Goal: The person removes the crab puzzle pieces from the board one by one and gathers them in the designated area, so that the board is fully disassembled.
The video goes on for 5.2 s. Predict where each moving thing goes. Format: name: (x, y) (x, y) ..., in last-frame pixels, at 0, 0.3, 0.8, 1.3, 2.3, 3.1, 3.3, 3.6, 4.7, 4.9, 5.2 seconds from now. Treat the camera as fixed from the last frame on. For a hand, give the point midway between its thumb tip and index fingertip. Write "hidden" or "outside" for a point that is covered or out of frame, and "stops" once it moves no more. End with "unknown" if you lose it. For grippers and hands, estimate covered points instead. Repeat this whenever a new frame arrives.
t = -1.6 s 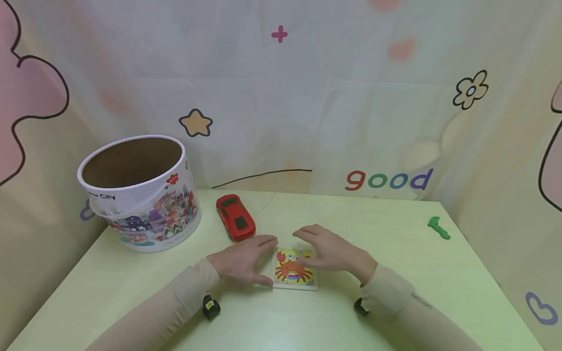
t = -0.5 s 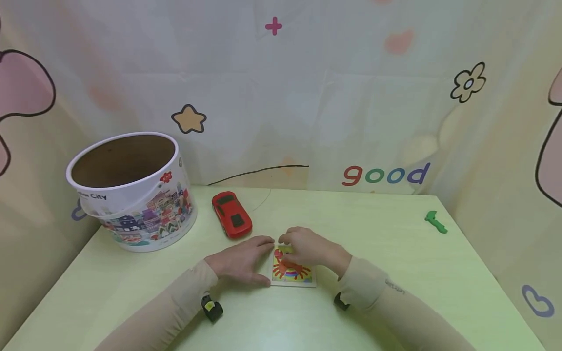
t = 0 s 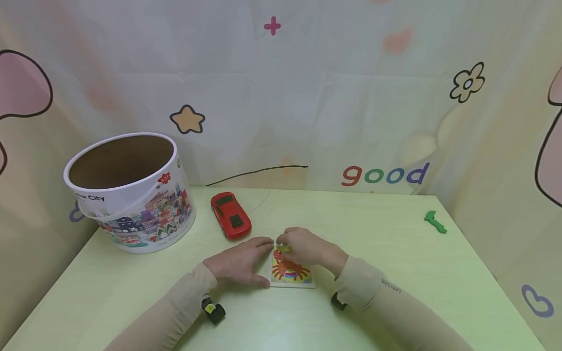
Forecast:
yellow puzzle piece with red crab claw: (278, 253) (278, 254) (278, 253) (278, 253) (279, 252) (279, 249) (279, 248) (280, 248) (297, 240) (302, 239) (310, 238)
right hand: (282, 246) (281, 246) (281, 246) (280, 247) (281, 246) (280, 246) (280, 245) (279, 245) (293, 237) (298, 237) (305, 236)

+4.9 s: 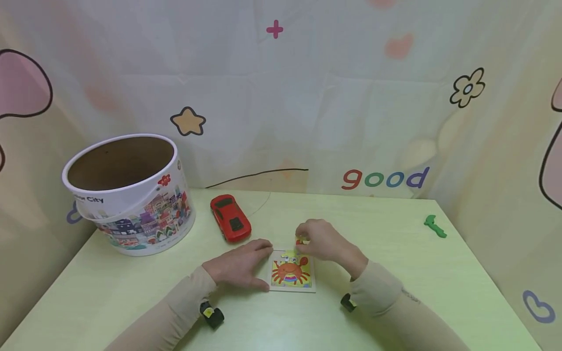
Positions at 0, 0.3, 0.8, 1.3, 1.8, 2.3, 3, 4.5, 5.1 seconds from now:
yellow puzzle piece with red crab claw: (302, 242) (310, 241) (322, 242) (325, 243) (329, 246) (330, 247) (330, 248) hidden hidden
right hand: (298, 240) (305, 239) (317, 240) (320, 241) (325, 243) (327, 246) (326, 248) (313, 243) (298, 246)

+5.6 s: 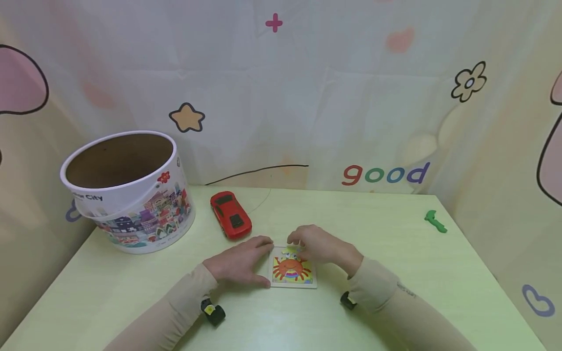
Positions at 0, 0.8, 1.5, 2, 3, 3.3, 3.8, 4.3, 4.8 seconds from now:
yellow puzzle piece with crab eyes: (291, 253) (290, 252) (290, 251) (290, 250) (291, 249) (292, 247) (291, 246) (303, 241) (315, 239)
right hand: (294, 246) (290, 248) (290, 249) (291, 249) (291, 246) (292, 245) (292, 244) (302, 239) (315, 236)

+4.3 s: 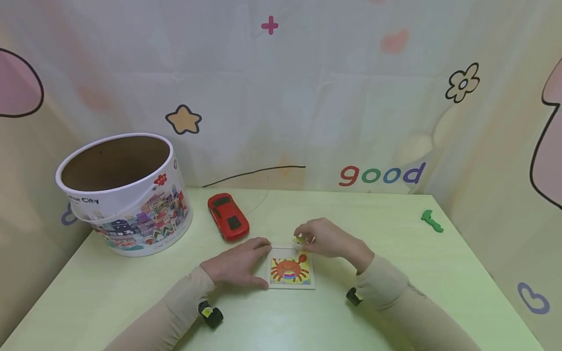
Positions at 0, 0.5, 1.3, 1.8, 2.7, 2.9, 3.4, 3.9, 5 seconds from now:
yellow puzzle piece with crab eyes: (300, 242) (313, 240) (335, 241) (343, 242) (344, 247) (344, 247) (345, 246) (344, 246) hidden
right hand: (299, 240) (313, 237) (333, 237) (340, 238) (343, 243) (342, 244) (341, 244) (340, 242) (311, 242)

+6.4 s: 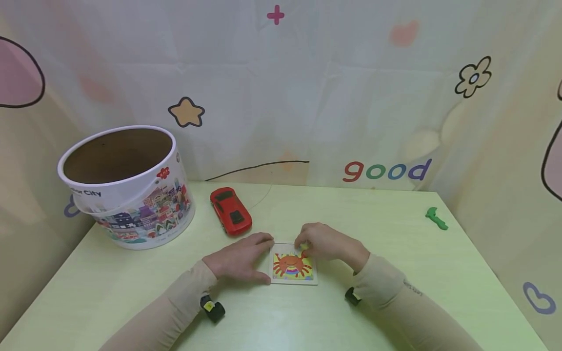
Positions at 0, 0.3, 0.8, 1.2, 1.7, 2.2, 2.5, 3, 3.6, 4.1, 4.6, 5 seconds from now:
yellow puzzle piece with round red claw: (305, 252) (304, 252) (304, 252) (304, 252) (305, 251) (305, 250) (306, 248) (308, 248) (314, 242) (324, 239) (333, 234) (342, 233)
right hand: (301, 249) (301, 249) (302, 249) (301, 249) (303, 248) (301, 249) (302, 248) (303, 246) (309, 240) (318, 237) (326, 232) (334, 232)

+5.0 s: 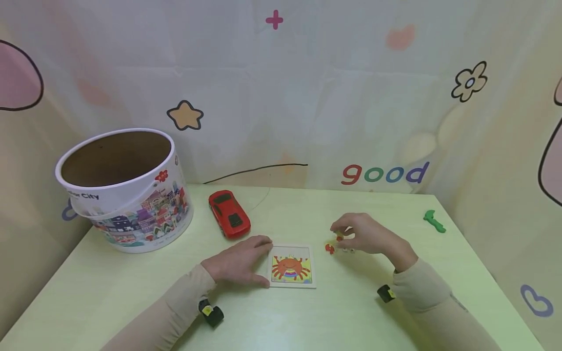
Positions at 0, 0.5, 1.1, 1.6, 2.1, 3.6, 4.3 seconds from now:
yellow puzzle piece with round red claw: (341, 236) (349, 236) (364, 240) (370, 243) (371, 245) hidden hidden
right hand: (333, 235) (341, 234) (354, 238) (359, 240) (362, 244) (352, 238) (323, 242)

